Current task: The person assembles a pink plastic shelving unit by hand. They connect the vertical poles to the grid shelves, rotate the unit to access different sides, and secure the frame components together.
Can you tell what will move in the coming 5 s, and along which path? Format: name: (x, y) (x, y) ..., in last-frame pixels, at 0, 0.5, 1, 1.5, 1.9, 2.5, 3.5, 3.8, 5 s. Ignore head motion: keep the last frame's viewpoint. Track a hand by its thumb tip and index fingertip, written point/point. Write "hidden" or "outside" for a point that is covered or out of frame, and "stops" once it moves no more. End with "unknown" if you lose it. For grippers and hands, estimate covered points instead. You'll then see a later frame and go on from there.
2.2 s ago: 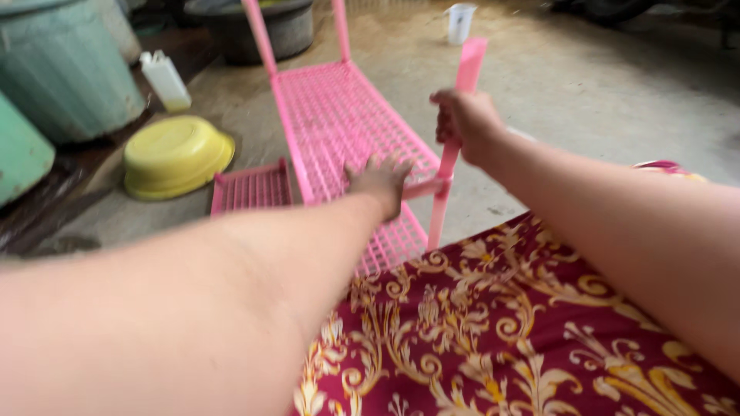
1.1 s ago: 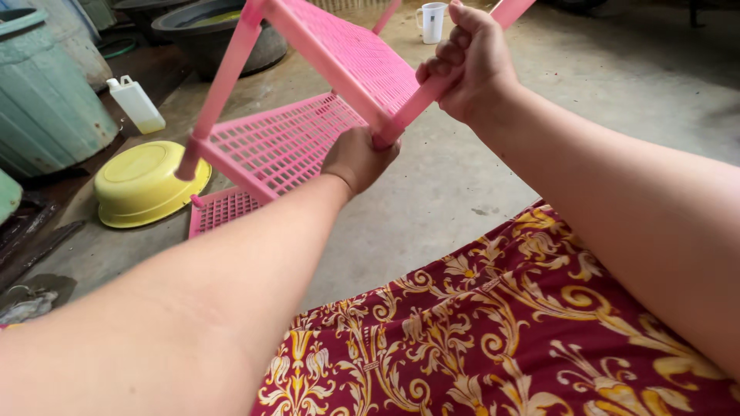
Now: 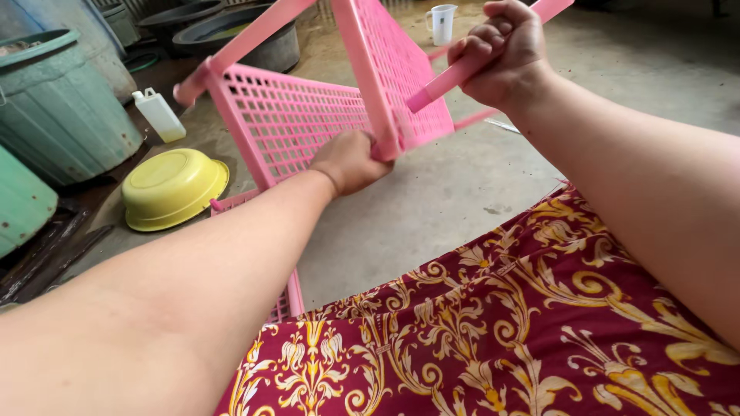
pink plastic shelving unit: (335, 98) (321, 131) (347, 156) (347, 166) (347, 166) (347, 166) (367, 157) (378, 153) (286, 168)
pink plastic pole: (488, 53) (487, 53) (484, 59) (432, 95) (367, 141) (231, 291) (267, 284) stops
pink plastic pole: (442, 51) (352, 20) (274, 36) (255, 55) (255, 55) (255, 55) (250, 68) (234, 64) (65, 110)
pink plastic pole: (476, 117) (423, 41) (355, 29) (335, 38) (335, 38) (335, 38) (318, 44) (303, 36) (84, 65)
left hand: (391, 163)/(379, 159) (424, 141)/(412, 149) (458, 187)/(441, 198) (425, 211)/(418, 235) (364, 186)/(373, 195) (253, 299)/(257, 300) (395, 184)/(412, 195) (315, 139)/(316, 146) outside
right hand: (487, 5)/(512, 36) (485, 7)/(508, 35) (468, 15)/(491, 42) (426, 48)/(427, 77) (374, 89)/(368, 128) (366, 138)/(374, 143) (399, 172)/(421, 165) (413, 212)/(408, 172) (407, 141)/(418, 126)

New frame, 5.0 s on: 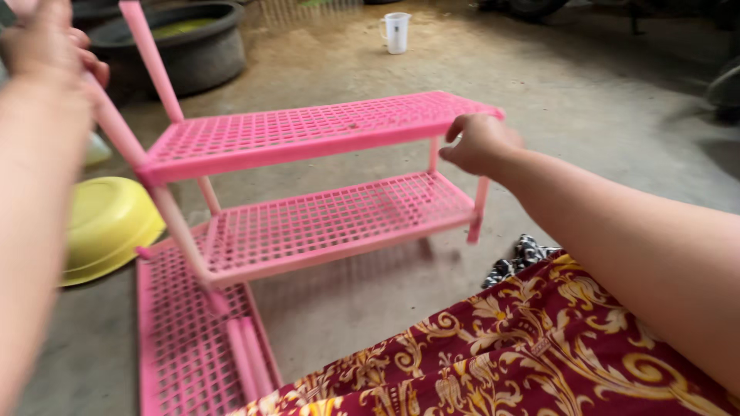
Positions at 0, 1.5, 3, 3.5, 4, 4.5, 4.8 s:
pink plastic shelving unit: (324, 173) (346, 184) (325, 176) (312, 160) (298, 171) (297, 175) (291, 175)
pink plastic pole: (98, 102) (410, 157) (387, 157) (396, 72) (385, 49) (388, 61) (368, 71)
pink plastic pole: (153, 62) (219, 164) (219, 164) (203, 86) (187, 71) (191, 81) (175, 88)
left hand: outside/(59, 28) (359, 215)/(357, 230) (366, 219)/(375, 224) (388, 163)/(387, 179) (372, 162)/(375, 182) (344, 118)/(372, 156) (329, 134)/(357, 172)
right hand: (441, 157)/(451, 144) (372, 149)/(387, 172) (341, 160)/(352, 171) (369, 24)/(383, 51) (333, 9)/(363, 27) (332, 21)/(361, 48) (302, 52)/(344, 65)

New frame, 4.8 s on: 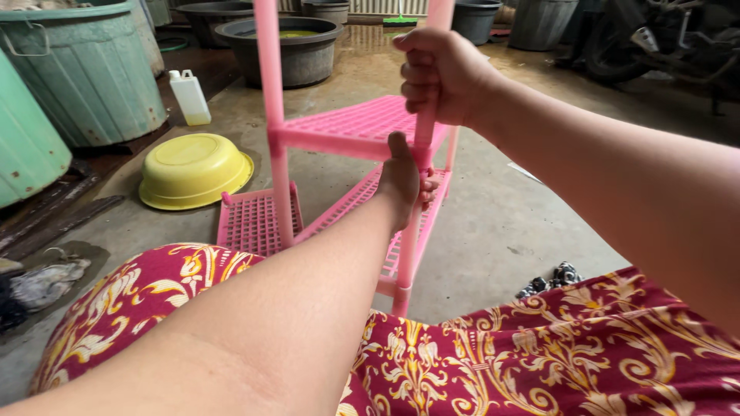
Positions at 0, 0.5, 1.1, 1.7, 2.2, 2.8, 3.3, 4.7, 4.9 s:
pink plastic shelving unit: (361, 168) (368, 168) (368, 168) (386, 178) (405, 178) (419, 184) (433, 205) (432, 211) (435, 203)
pink plastic pole: (432, 72) (442, 69) (439, 72) (438, 76) (430, 86) (495, 82) (428, 145) (278, 310) (278, 310)
pink plastic pole: (269, 58) (291, 50) (290, 54) (294, 63) (303, 65) (334, 87) (329, 128) (334, 134) (358, 145)
left hand: (398, 131)/(423, 173) (400, 134)/(425, 179) (398, 141)/(424, 185) (403, 145)/(429, 187) (392, 152)/(420, 195) (421, 178)/(446, 205) (412, 223)/(404, 254) (288, 264)/(268, 265) (303, 264)/(284, 259)
right hand: (399, 39)/(441, 58) (416, 30)/(428, 63) (410, 44)/(426, 74) (402, 59)/(443, 77) (394, 70)/(430, 91) (477, 36)/(503, 62) (427, 130)/(423, 133) (312, 129)/(325, 134) (334, 120)/(345, 141)

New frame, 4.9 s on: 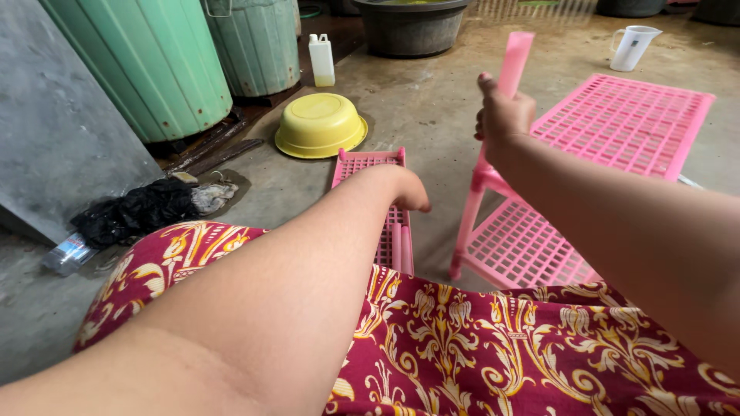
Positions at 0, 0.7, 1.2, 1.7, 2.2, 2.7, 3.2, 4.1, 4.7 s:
pink plastic shelving unit: (578, 173) (563, 183) (564, 178) (556, 167) (561, 168) (559, 165) (550, 164) (544, 166) (541, 168)
pink plastic pole: (503, 102) (711, 43) outside outside outside (736, 116) (738, 115) (732, 117) (730, 111)
left hand: (426, 208)/(406, 203) (599, 138)/(561, 174) (602, 158)/(588, 191) (599, 159)/(584, 195) (592, 159)/(584, 194) (590, 158)/(580, 192) stops
right hand: (483, 74)/(488, 97) outside/(683, 62) (727, 78)/(724, 128) (729, 88)/(717, 126) (707, 86)/(721, 128) (712, 81)/(705, 115) (717, 76)/(700, 116) (695, 87)/(668, 131) (688, 88)/(679, 121)

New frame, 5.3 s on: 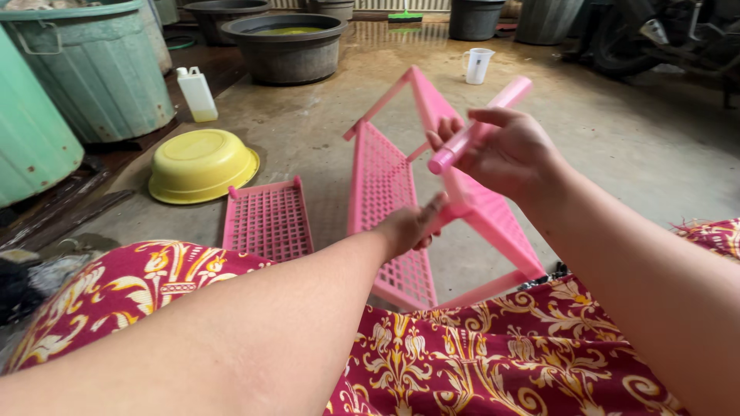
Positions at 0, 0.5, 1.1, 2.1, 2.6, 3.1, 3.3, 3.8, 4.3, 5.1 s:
pink plastic shelving unit: (428, 202) (405, 178) (415, 192) (417, 184) (415, 197) (403, 203) (398, 196) (390, 195) (394, 194) (383, 176)
pink plastic pole: (480, 125) (298, 197) hidden hidden hidden hidden hidden hidden hidden hidden
left hand: (446, 194)/(436, 237) (435, 226)/(424, 230) (425, 192)/(405, 217) (405, 158)/(402, 197) (436, 201)/(395, 204) (417, 223)/(382, 218) (366, 158)/(327, 154) (306, 141)/(335, 160) (294, 140)/(319, 155) (288, 185)/(288, 210)
right hand: (473, 107)/(451, 115) (290, 195)/(298, 206) (416, 108)/(400, 122) (432, 168)/(428, 114) (431, 199)/(427, 165) (412, 228)/(420, 215) (391, 214)/(407, 207) (354, 202)/(374, 196) (361, 214)/(387, 212) (398, 134)/(399, 130)

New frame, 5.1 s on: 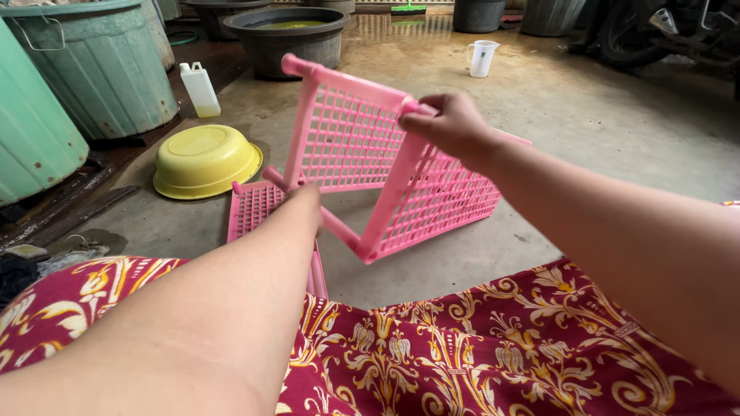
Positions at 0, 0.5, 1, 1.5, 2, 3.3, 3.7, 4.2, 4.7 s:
pink plastic shelving unit: (387, 168) (339, 101) (344, 86) (322, 93) (311, 90) (319, 99) (325, 100) (329, 103) (339, 103)
left hand: (291, 179)/(293, 204) (271, 126)/(297, 146) (282, 106)/(308, 132) (246, 131)/(288, 137) (226, 147)/(270, 157) (228, 151)/(263, 166) (230, 151)/(262, 164) (231, 156)/(260, 169) (250, 143)/(278, 144)
right hand: (402, 124)/(403, 119) (395, 100)/(396, 61) (344, 184)/(360, 171) (329, 174)/(319, 152) (315, 190)/(308, 165) (306, 193)/(300, 186) (307, 193)/(297, 186) (300, 196)/(299, 191) (308, 200)/(313, 187)

